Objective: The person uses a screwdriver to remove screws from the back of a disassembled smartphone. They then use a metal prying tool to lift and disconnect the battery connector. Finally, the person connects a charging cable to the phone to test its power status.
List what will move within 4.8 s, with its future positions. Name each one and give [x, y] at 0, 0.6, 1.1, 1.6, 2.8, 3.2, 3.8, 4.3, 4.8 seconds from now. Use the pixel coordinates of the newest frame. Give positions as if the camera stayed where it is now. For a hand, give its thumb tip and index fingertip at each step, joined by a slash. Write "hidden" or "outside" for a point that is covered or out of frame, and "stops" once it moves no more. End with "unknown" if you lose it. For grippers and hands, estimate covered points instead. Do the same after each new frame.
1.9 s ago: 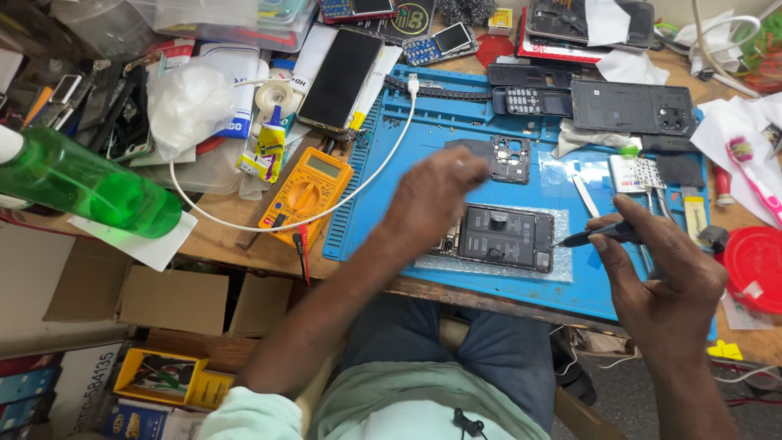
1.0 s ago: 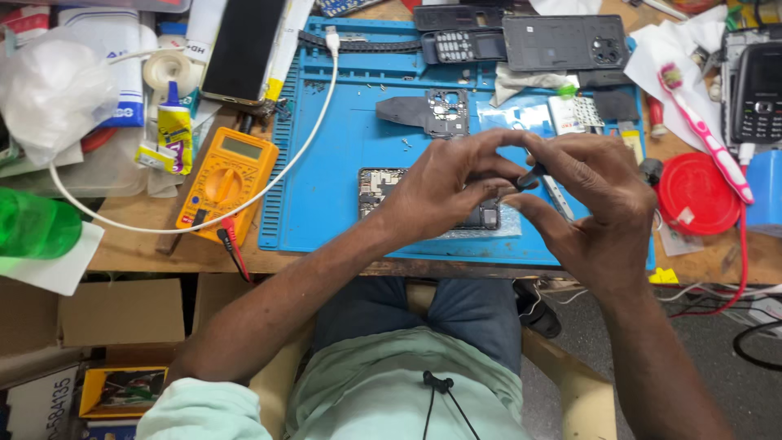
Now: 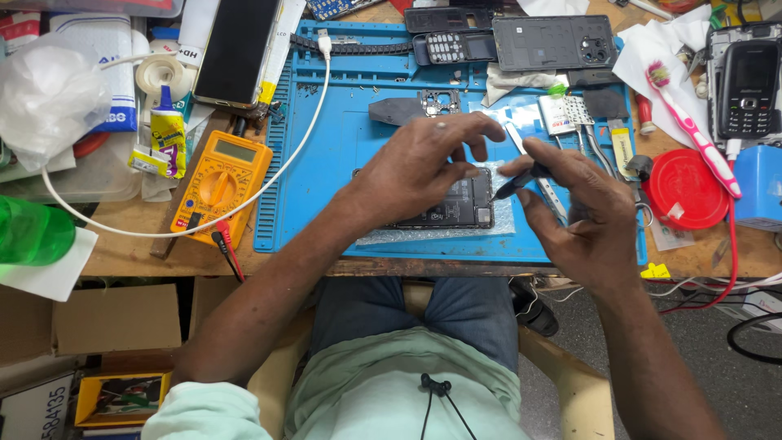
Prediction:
black and silver precision screwdriver: [528, 176] [543, 171] [586, 158] [549, 155] [522, 160] [538, 155] [528, 155] stops
left hand: [477, 168]/[501, 132] [455, 184]/[461, 171] [410, 147]/[419, 143] [454, 247]/[456, 175] [500, 181]/[522, 109] [517, 188]/[537, 111] [518, 183]/[538, 105] [514, 193]/[529, 120] [511, 195]/[514, 143]
right hand: [517, 198]/[525, 140] [520, 185]/[576, 117] [548, 174]/[655, 116] [526, 169]/[588, 113] [509, 180]/[529, 116] [519, 167]/[533, 114] [506, 179]/[532, 114] [516, 171]/[533, 112] [505, 179]/[530, 116]

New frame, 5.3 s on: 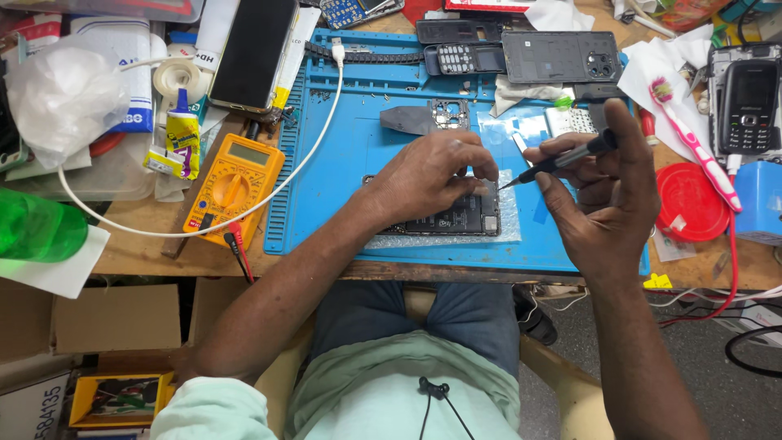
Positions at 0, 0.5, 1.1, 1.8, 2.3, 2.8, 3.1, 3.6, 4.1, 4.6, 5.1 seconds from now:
black and silver precision screwdriver: [562, 160] [549, 153] [533, 153] [536, 131] [538, 142] [537, 146] [534, 143] [538, 143] [551, 136] [527, 145] [520, 154]
left hand: [482, 189]/[489, 178] [478, 229]/[478, 178] [479, 230]/[476, 179] [516, 166]/[529, 94] [514, 180]/[537, 104] [513, 184]/[541, 105] [517, 183]/[542, 110] [516, 182]/[527, 121] [481, 174]/[486, 168] [465, 205]/[467, 178] [465, 205]/[466, 179]
right hand: [537, 177]/[607, 113] [526, 168]/[577, 114] [516, 171]/[548, 111] [510, 150]/[537, 90] [512, 165]/[548, 111] [520, 168]/[557, 103] [510, 168]/[552, 102] [506, 170]/[556, 105] [525, 157]/[598, 92] [506, 170]/[553, 112] [489, 174]/[542, 127]

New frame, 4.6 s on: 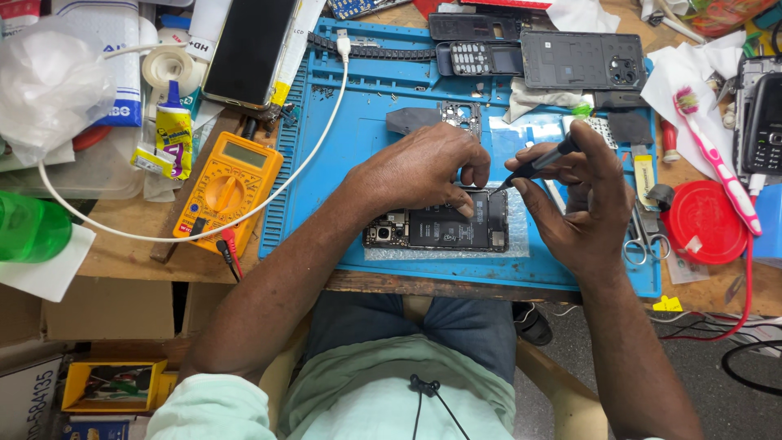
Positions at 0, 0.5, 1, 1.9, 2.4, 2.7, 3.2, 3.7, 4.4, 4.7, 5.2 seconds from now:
black and silver precision screwdriver: [541, 161] [533, 169] [529, 162] [543, 149] [541, 151] [541, 159] [534, 153] [530, 163] [536, 155] [558, 159] [638, 175]
left hand: [470, 217]/[473, 188] [470, 217]/[472, 190] [496, 190]/[527, 144] [525, 200]/[540, 121] [523, 183]/[548, 114] [521, 191]/[546, 119] [519, 196]/[541, 131] [482, 117]/[500, 90] [481, 115]/[489, 103] [490, 171]/[495, 165] [497, 173]/[490, 178]
right hand: [516, 185]/[573, 130] [498, 187]/[560, 144] [514, 178]/[545, 132] [518, 168]/[557, 108] [512, 181]/[554, 114] [517, 178]/[551, 118] [517, 178]/[555, 117] [513, 178]/[547, 124] [516, 178]/[566, 112] [527, 176]/[603, 112] [609, 195]/[737, 159]

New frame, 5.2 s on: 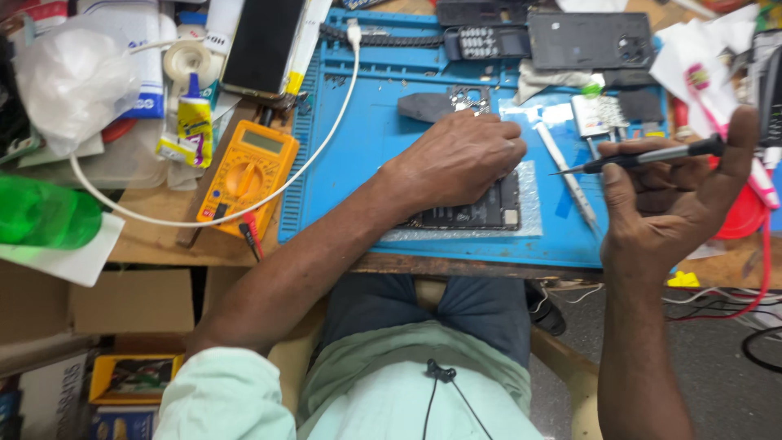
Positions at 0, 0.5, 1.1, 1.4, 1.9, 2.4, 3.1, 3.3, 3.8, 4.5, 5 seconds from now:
black and silver precision screwdriver: [641, 158] [636, 174] [625, 175] [624, 174] [623, 169] [562, 164] [563, 168] [553, 164] [545, 143] [579, 142] [625, 182]
left hand: [503, 161]/[496, 166] [504, 163]/[499, 156] [489, 164]/[491, 160] [498, 164]/[500, 153] [497, 165]/[505, 155] [479, 252]/[488, 184] [477, 251]/[489, 185] [480, 245]/[492, 182] [527, 185]/[534, 114] [497, 180]/[502, 174] [500, 175]/[496, 170]
right hand: [613, 179]/[738, 137] [610, 182]/[717, 153] [593, 190]/[700, 159] [593, 188]/[700, 156] [591, 184]/[701, 153] [534, 175]/[605, 131] [533, 178]/[603, 135] [523, 175]/[576, 129] [525, 164]/[562, 91] [556, 159]/[633, 99] [596, 194]/[698, 158]

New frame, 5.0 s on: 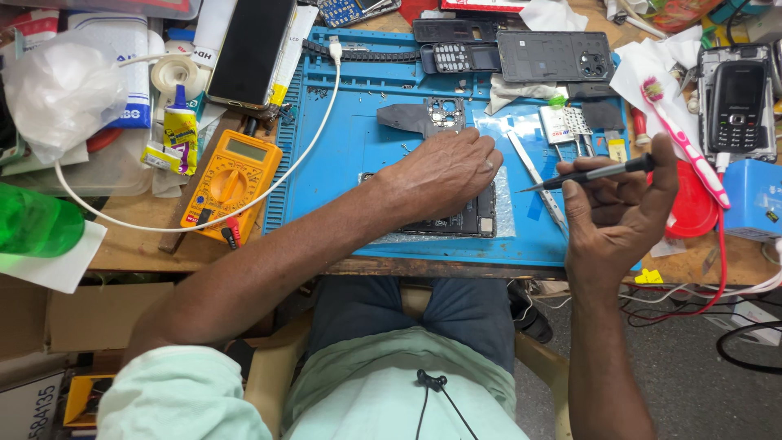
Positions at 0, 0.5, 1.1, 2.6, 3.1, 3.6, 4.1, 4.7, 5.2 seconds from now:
black and silver precision screwdriver: [593, 175] [587, 184] [579, 169] [572, 182] [568, 186] [609, 182] [629, 183] stops
left hand: [479, 174]/[475, 169] [405, 147]/[406, 138] [460, 208]/[462, 173] [390, 154]/[411, 153] [472, 211]/[481, 194] [486, 200]/[496, 191] [489, 202]/[490, 194] [483, 201]/[486, 195] [487, 207]/[490, 200]
right hand: [568, 187]/[656, 149] [561, 197]/[637, 163] [540, 181]/[615, 144] [536, 190]/[607, 156] [534, 191]/[604, 158] [577, 192]/[672, 168] [595, 192]/[700, 173] stops

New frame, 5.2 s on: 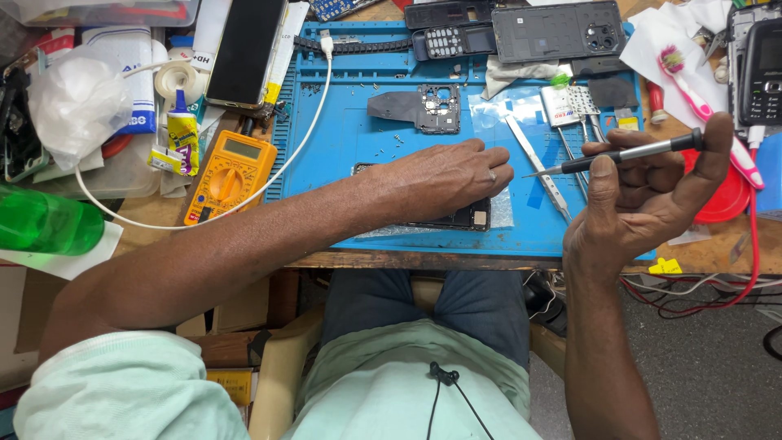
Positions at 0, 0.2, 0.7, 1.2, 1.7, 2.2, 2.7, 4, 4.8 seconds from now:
black and silver precision screwdriver: [620, 155] [614, 157] [620, 148] [566, 141] [575, 138] stops
metal tweezers (prying tool): [538, 165] [538, 165] [538, 165] [538, 165] [533, 150] [666, 135] [645, 156] [520, 140] [493, 103]
left hand: [486, 191]/[488, 183] [487, 188]/[484, 180] [429, 139]/[440, 137] [365, 146]/[381, 132] [430, 227]/[440, 162] [434, 247]/[449, 177] [468, 194]/[459, 177] [461, 191]/[465, 172] [464, 193]/[469, 177]
right hand: [600, 167]/[712, 140] [597, 167]/[708, 139] [592, 168]/[691, 137] [572, 163]/[597, 106] [554, 195]/[555, 166] [589, 167]/[607, 145] [564, 168]/[589, 154] [508, 147]/[524, 131] [492, 138]/[486, 122]

